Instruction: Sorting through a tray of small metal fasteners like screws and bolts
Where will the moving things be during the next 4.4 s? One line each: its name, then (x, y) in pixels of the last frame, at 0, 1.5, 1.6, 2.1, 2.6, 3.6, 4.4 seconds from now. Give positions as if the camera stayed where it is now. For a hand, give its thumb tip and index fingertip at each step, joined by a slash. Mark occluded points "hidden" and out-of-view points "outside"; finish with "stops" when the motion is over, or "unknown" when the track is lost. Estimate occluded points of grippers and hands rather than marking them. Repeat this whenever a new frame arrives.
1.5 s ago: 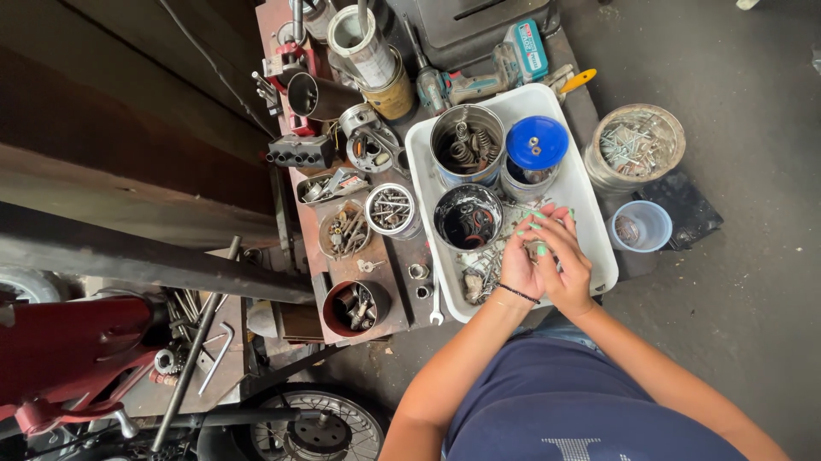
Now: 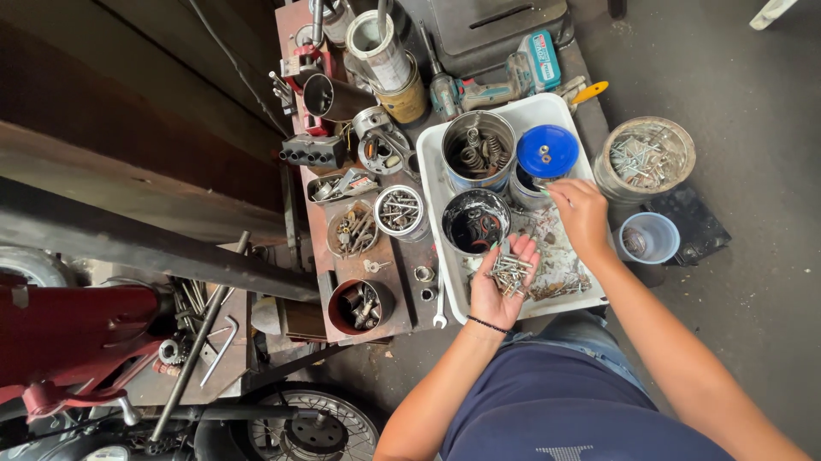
handful of screws and bolts: (511, 273) (527, 266) (525, 263) (524, 264) (525, 265) (520, 256) (520, 256)
left hand: (498, 246)/(516, 236) (524, 240)/(545, 228) (518, 237)/(540, 225) (517, 237)/(539, 224) (518, 238)/(540, 227) (509, 230)/(532, 213) (509, 229)/(533, 210)
right hand: (547, 190)/(545, 188) (656, 159)/(669, 136) (636, 174)/(639, 152) (549, 251)/(542, 246) (683, 157)/(683, 145) (541, 277)/(538, 270) (584, 252)/(582, 240)

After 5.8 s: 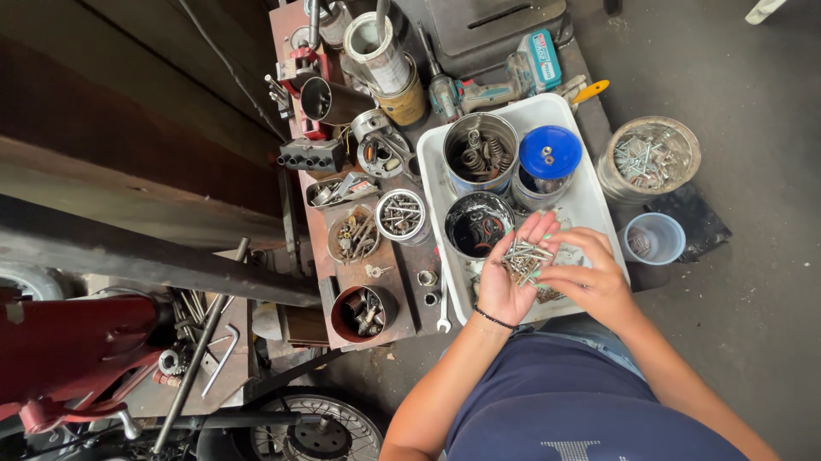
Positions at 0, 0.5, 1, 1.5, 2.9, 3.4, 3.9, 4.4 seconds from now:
left hand: (513, 231)/(538, 212) (522, 232)/(548, 216) (517, 232)/(541, 215) (520, 229)/(545, 217) (520, 232)/(540, 222) (519, 229)/(539, 217) (524, 231)/(547, 219) (530, 234)/(553, 219)
right hand: (541, 277)/(539, 271) (543, 269)/(544, 264) (661, 230)/(659, 226) (539, 271)/(538, 260) (521, 265)/(524, 260) (526, 259)/(529, 248) (576, 226)/(558, 220) (591, 229)/(565, 226)

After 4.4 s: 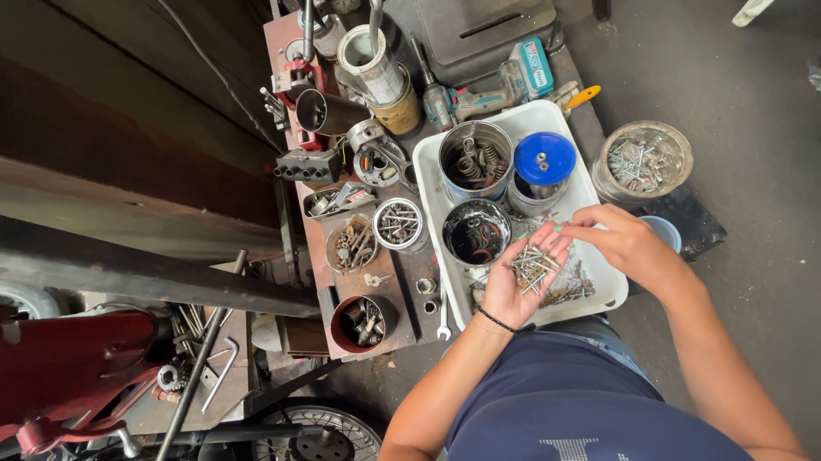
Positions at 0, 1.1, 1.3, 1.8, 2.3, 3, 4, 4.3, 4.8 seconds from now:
handful of screws and bolts: (532, 268) (530, 265) (526, 265) (527, 264) (534, 262) (549, 272) (551, 268) (554, 262) (563, 258)
left hand: (528, 239)/(550, 224) (523, 237)/(547, 219) (519, 237)/(542, 217) (515, 233)/(539, 217) (521, 235)/(544, 212) (529, 248)/(550, 218) (512, 243)/(523, 202) (477, 241)/(512, 195) (494, 243)/(524, 191)
right hand: (588, 233)/(562, 230) (661, 243)/(647, 226) (576, 235)/(565, 222) (542, 247)/(545, 241) (655, 244)/(656, 233) (569, 293)/(562, 288) (590, 223)/(551, 197) (593, 215)/(554, 193) (595, 210)/(555, 194)

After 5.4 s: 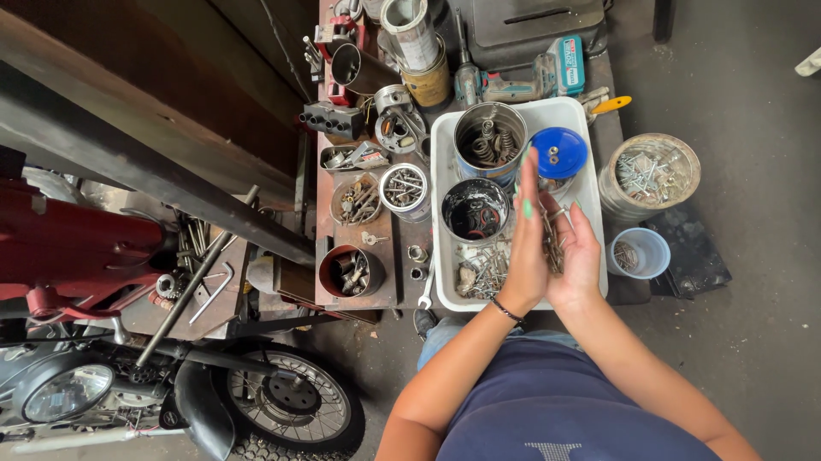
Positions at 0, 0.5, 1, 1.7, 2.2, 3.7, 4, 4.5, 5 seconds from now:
handful of screws and bolts: (553, 241) (559, 229) (560, 238) (553, 236) (545, 236) (535, 240) (535, 240) (537, 249) (540, 249)
left hand: (528, 208)/(525, 158) (511, 219)/(522, 164) (528, 215)/(548, 182) (526, 201)/(557, 175) (531, 211)/(556, 195) (523, 206)/(556, 190) (524, 200)/(554, 194) (522, 199)/(549, 189) (527, 209)/(554, 189)
right hand: (578, 206)/(545, 195) (586, 199)/(558, 187) (565, 217)/(543, 212) (581, 217)/(556, 205) (559, 228)/(544, 179) (662, 181)/(678, 162) (547, 230)/(537, 205) (522, 238)/(519, 208) (534, 245)/(535, 217)

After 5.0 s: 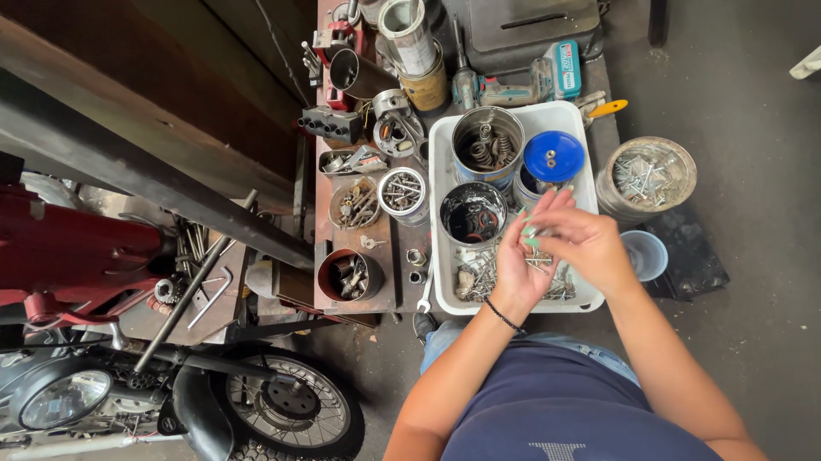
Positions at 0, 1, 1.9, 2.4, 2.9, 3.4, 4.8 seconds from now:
long silver screw: (531, 241) (585, 204) hidden hidden hidden hidden hidden
left hand: (524, 211)/(551, 191) (523, 215)/(548, 195) (515, 207)/(543, 182) (516, 212)/(540, 188) (518, 216)/(550, 193) (522, 223)/(553, 200) (510, 222)/(536, 198)
right hand: (532, 247)/(533, 219) (596, 195)/(615, 169) (547, 272)/(527, 270) (603, 228)/(613, 210) (625, 238)/(630, 221) (549, 247)/(549, 227) (524, 242)/(526, 221)

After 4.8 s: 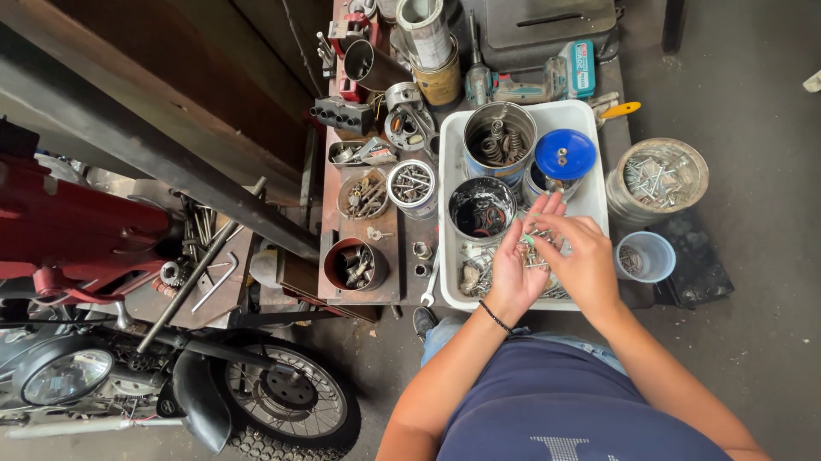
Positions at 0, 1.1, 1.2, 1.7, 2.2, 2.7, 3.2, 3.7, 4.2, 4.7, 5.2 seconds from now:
left hand: (519, 219)/(546, 197) (515, 218)/(547, 207) (513, 212)/(539, 213) (517, 216)/(551, 199) (516, 214)/(563, 203) (519, 216)/(562, 202) (520, 216)/(560, 208) (513, 215)/(557, 202) (506, 210)/(554, 194) (505, 212)/(548, 193) (503, 211)/(546, 191)
right hand: (533, 240)/(536, 218) (539, 233)/(533, 210) (532, 239)/(522, 219) (615, 178)/(645, 144) (595, 224)/(601, 202) (545, 255)/(530, 222) (555, 255)/(529, 211) (559, 230)/(556, 213) (653, 254)/(655, 226) (547, 260)/(540, 242) (677, 173)/(692, 151)

